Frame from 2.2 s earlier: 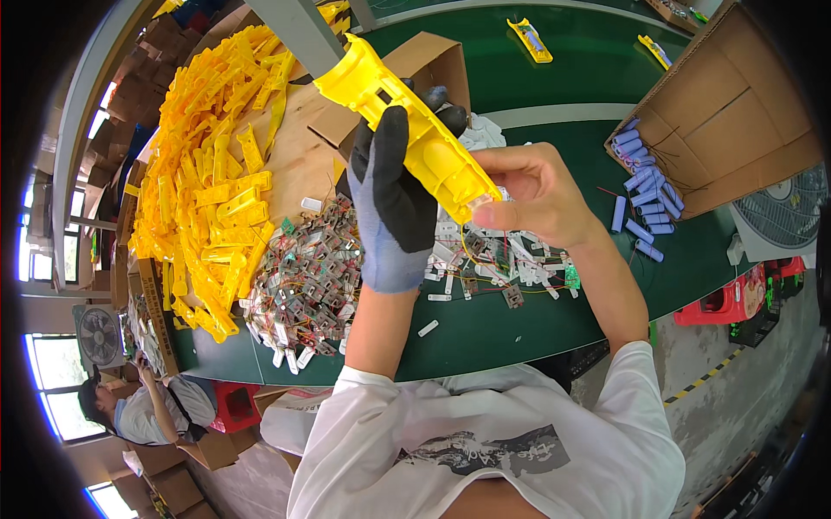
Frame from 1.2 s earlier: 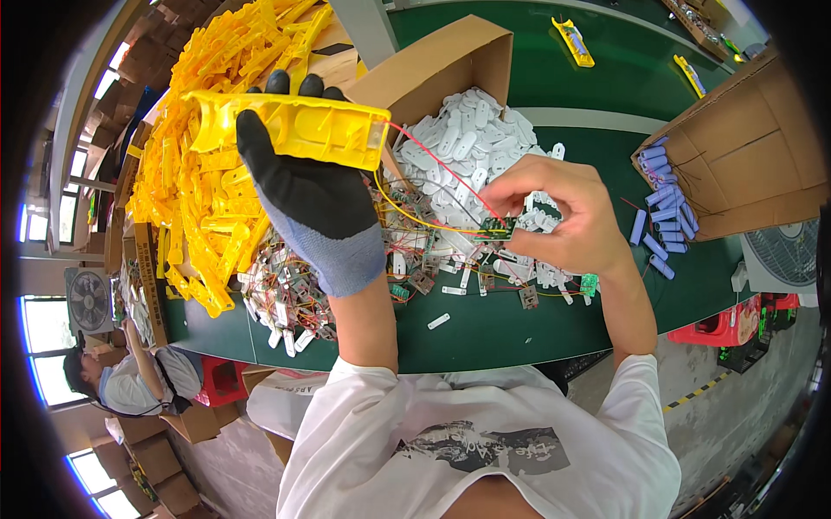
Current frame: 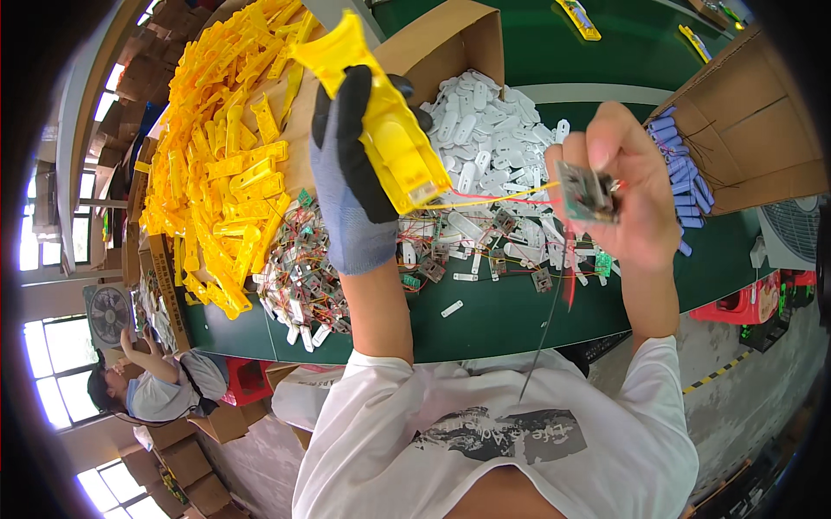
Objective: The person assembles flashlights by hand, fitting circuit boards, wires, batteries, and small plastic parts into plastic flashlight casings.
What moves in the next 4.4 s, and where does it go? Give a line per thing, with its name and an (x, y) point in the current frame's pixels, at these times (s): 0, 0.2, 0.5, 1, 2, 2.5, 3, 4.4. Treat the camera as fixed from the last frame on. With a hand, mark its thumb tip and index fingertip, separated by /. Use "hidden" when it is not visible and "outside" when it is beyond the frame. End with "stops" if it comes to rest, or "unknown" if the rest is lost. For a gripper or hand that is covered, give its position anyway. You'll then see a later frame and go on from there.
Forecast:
yellow flashlight casing half: (379, 119) (458, 122) (527, 143) (526, 147) (529, 151) (531, 153) (457, 96) (548, 254)
green circuit board with wires: (587, 193) (569, 145) (547, 114) (546, 117) (535, 115) (536, 127) (416, 77) hidden
left hand: (352, 79)/(369, 69) (445, 87)/(449, 72) (504, 119)/(509, 95) (512, 129)/(512, 91) (511, 119)/(515, 103) (513, 133)/(512, 104) (419, 98)/(409, 67) (502, 265)/(512, 257)
right hand: (625, 233)/(586, 148) (606, 168)/(578, 126) (572, 109)/(565, 116) (569, 119)/(565, 130) (561, 115)/(561, 134) (561, 125)/(556, 146) (509, 162)/(517, 88) (587, 293)/(563, 234)

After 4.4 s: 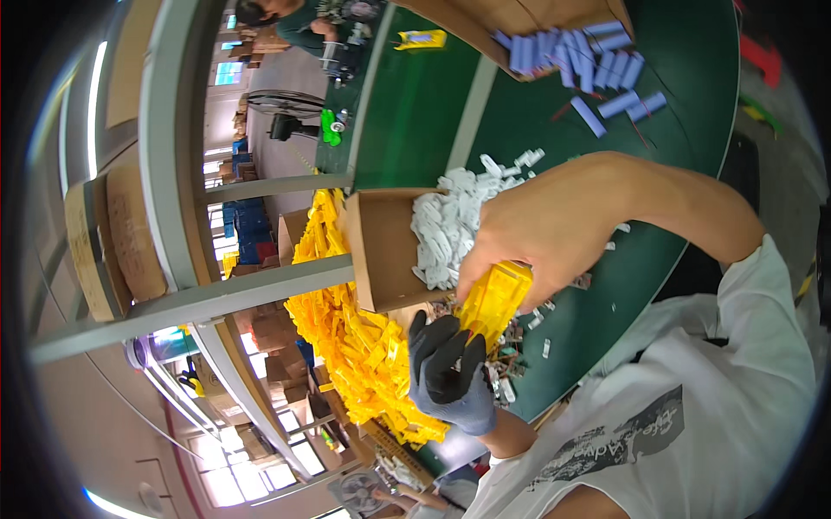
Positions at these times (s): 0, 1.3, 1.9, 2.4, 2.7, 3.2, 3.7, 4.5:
yellow flashlight casing half: (486, 311) (607, 290) (624, 282) (621, 284) (621, 291) (623, 289) (619, 277) (628, 280)
purple battery with leads: (647, 106) (647, 106) (647, 106) (647, 106) (647, 106) (647, 109) (618, 292) (630, 287)
left hand: (477, 335)/(464, 335) (597, 307)/(594, 304) (620, 299)/(610, 290) (622, 306)/(611, 294) (622, 310)/(611, 301) (624, 311)/(611, 303) (624, 308)/(615, 295) (633, 314)/(610, 284)
right hand: (529, 311)/(478, 295) (634, 208)/(640, 205) (662, 271)/(653, 266) (677, 275)/(655, 263) (678, 275)/(660, 262) (660, 119)/(652, 104) (643, 288)/(623, 279) (651, 281)/(623, 275)

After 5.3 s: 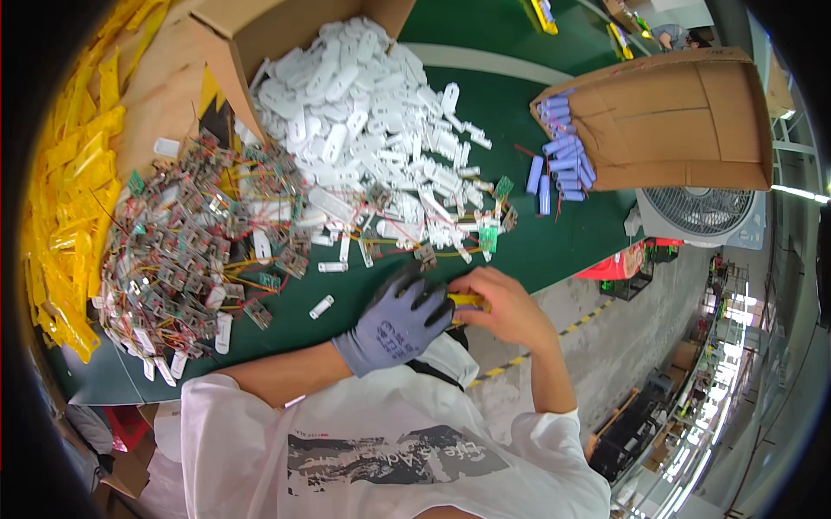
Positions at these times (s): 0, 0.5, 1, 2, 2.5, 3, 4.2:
yellow flashlight casing half: (457, 300) (460, 270) (414, 244) (422, 267) (413, 265) stops
green circuit board with wires: hidden (463, 260) (412, 221) (424, 251) (412, 251) stops
purple battery with leads: (460, 295) (464, 290) (413, 268) (409, 284) (403, 309) hidden (409, 310)
small white plastic strip: hidden hidden (419, 312) (402, 336) (403, 331) stops
white oval plastic piece: hidden hidden hidden hidden (437, 255) (462, 274) (447, 259)
left hand: (435, 328)/(446, 306) (430, 308)/(416, 267) (418, 274)/(390, 205) (428, 288)/(418, 222) (409, 272)/(411, 227) stops
right hand: (457, 317)/(456, 290) (462, 299)/(452, 280) (470, 229)/(464, 238) (450, 242)/(458, 203) (441, 257)/(441, 230) (466, 256)/(460, 220) (437, 260)/(456, 229)

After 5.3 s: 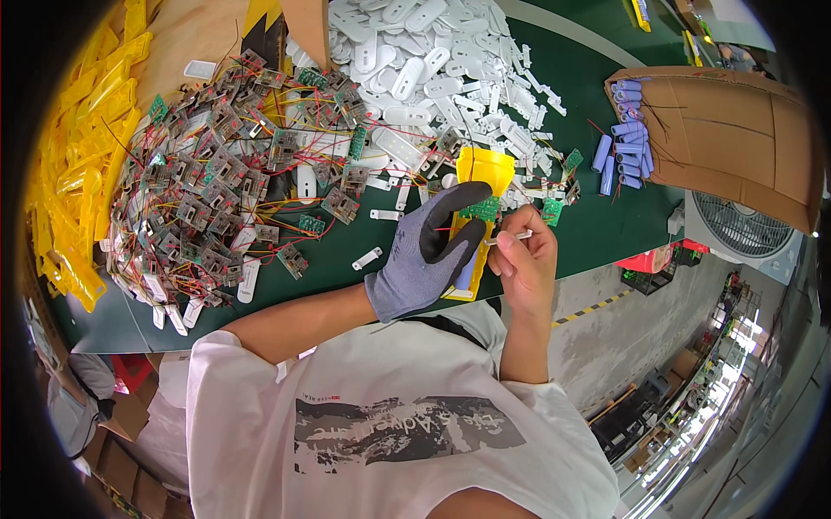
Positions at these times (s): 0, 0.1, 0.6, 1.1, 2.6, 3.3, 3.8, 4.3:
yellow flashlight casing half: (475, 223) (475, 224) (477, 230) (473, 231) (468, 232) (538, 190) outside outside
green circuit board with wires: (479, 208) (479, 208) (480, 217) (475, 219) (449, 218) (487, 176) hidden hidden
purple battery with leads: (465, 274) (464, 274) (458, 283) hidden hidden hidden hidden outside
white oval plastic piece: (510, 237) (510, 242) (507, 255) (501, 235) hidden hidden hidden hidden
left hand: (474, 229)/(480, 193) (472, 229)/(480, 193) (474, 235)/(480, 200) (473, 237)/(479, 206) (444, 226)/(453, 200) (497, 194)/(487, 145) outside outside
right hand: (498, 233)/(510, 236) (495, 235)/(511, 241) (496, 252)/(514, 254) (485, 245)/(498, 216) (467, 241)/(482, 207) (496, 239)/(525, 188) (461, 236)/(468, 219) (445, 254)/(450, 234)

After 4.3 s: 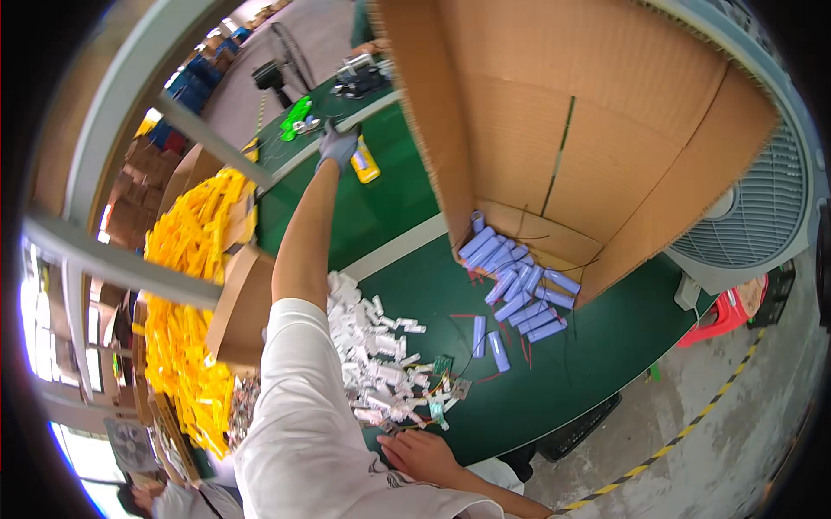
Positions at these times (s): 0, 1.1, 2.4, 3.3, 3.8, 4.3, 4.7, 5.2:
yellow flashlight casing half: hidden hidden (144, 408) (283, 432) (280, 403) (292, 417) (268, 415) (268, 432)
pair of yellow casing halves: hidden hidden (127, 381) (416, 320) (335, 335) stops
left hand: (360, 126)/(326, 116) (230, 359)/(217, 323) (163, 407)/(152, 425) (276, 454)/(263, 440) (260, 437)/(273, 410) (285, 441)/(292, 407) (288, 424)/(270, 391) (285, 432)/(270, 405)
right hand: (386, 452)/(381, 441) (400, 431)/(397, 424) (395, 428)/(393, 422) (391, 346)/(418, 307) (370, 363)/(378, 328) (388, 365)/(388, 353) (353, 414)/(345, 397) (319, 425)/(316, 403)

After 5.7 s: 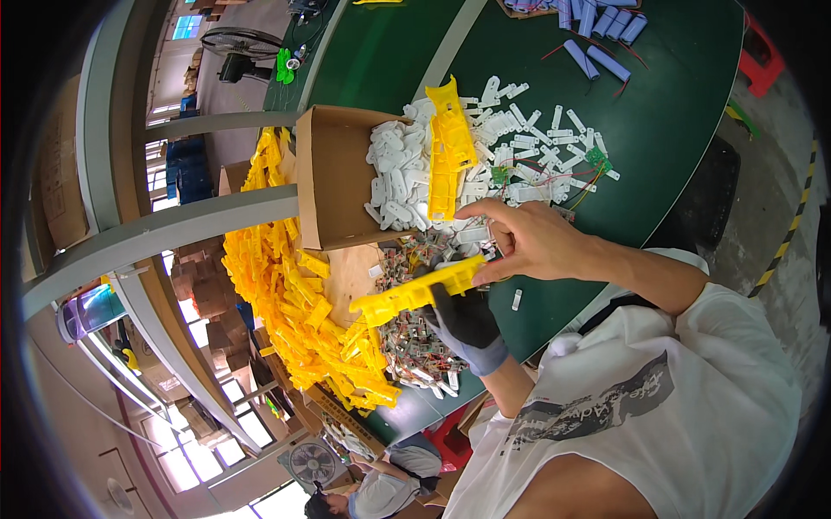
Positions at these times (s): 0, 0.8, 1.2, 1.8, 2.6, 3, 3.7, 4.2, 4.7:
yellow flashlight casing half: (421, 291) (409, 300) (499, 264) (507, 257) (498, 260) (499, 262) (510, 251) (507, 241) (465, 241)
green circuit board with wires: hidden (491, 268) (489, 242) (493, 244) (485, 243) (486, 246) (499, 234) (497, 224) (435, 239)
left hand: (433, 289)/(420, 269) (424, 298)/(391, 286) (494, 288)/(493, 244) (492, 261)/(499, 243) (478, 263)/(490, 249) (476, 264)/(489, 254) (497, 259)/(494, 247) (493, 253)/(478, 232) (445, 263)/(446, 235)
right hand: (483, 285)/(464, 216) (498, 278)/(486, 259) (483, 238)/(511, 239) (484, 240)/(519, 236) (488, 231)/(515, 235) (490, 234)/(507, 235) (503, 225)/(525, 228) (509, 220)/(521, 225) (500, 262)/(486, 206)

